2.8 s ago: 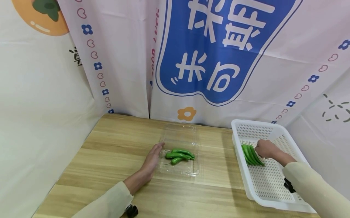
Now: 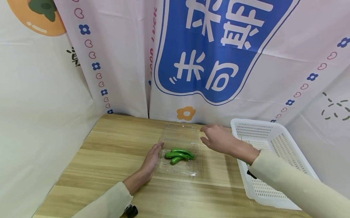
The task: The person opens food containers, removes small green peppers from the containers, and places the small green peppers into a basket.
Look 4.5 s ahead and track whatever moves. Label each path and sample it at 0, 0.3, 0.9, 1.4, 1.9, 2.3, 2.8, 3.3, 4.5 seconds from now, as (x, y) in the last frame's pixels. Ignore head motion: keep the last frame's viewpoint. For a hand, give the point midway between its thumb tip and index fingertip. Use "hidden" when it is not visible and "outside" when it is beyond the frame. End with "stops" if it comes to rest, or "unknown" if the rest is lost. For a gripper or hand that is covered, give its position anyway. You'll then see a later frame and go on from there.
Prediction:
small green pepper: (178, 155) (178, 155) (178, 155) (178, 155) (178, 155) (169, 156) (169, 157) (168, 158) (177, 151)
right hand: (197, 134) (190, 139) (180, 146) (174, 152) (172, 153) (171, 153) (169, 155) (168, 158) (176, 154)

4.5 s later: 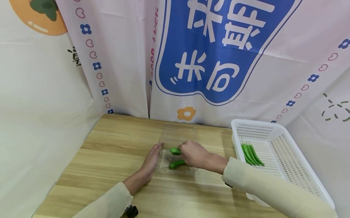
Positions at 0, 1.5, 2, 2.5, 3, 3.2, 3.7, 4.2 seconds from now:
small green pepper: (178, 151) (205, 146) (217, 140) (228, 137) (241, 134) (247, 134) (257, 134) (263, 136)
right hand: (176, 154) (201, 149) (212, 144) (223, 141) (235, 137) (243, 138) (252, 137) (257, 139)

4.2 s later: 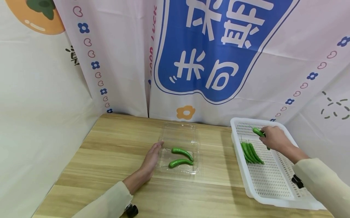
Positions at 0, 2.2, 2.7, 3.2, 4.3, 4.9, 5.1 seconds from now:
small green pepper: (262, 134) hidden (259, 151) stops

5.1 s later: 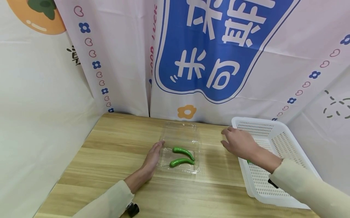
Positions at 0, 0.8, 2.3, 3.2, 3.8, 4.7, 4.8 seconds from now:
right hand: (218, 137) (199, 145) (177, 158) (173, 162) stops

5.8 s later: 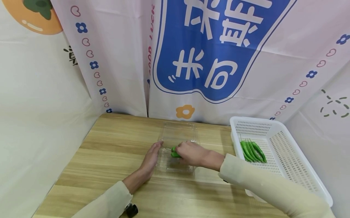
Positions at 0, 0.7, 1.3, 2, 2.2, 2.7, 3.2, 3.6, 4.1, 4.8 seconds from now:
small green pepper: (177, 155) (183, 150) (194, 145) (207, 138) (212, 135) (227, 126) (242, 123) (253, 126) (261, 132) (266, 139)
right hand: (176, 157) (183, 152) (194, 147) (206, 141) (211, 138) (224, 129) (237, 126) (246, 127) (252, 133) (257, 139)

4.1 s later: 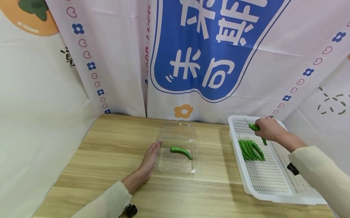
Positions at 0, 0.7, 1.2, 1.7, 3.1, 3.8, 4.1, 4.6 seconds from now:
small green pepper: (259, 131) (264, 137) (264, 141) (264, 145) hidden (262, 149) stops
right hand: (250, 132) (256, 138) (256, 142) (257, 145) unknown

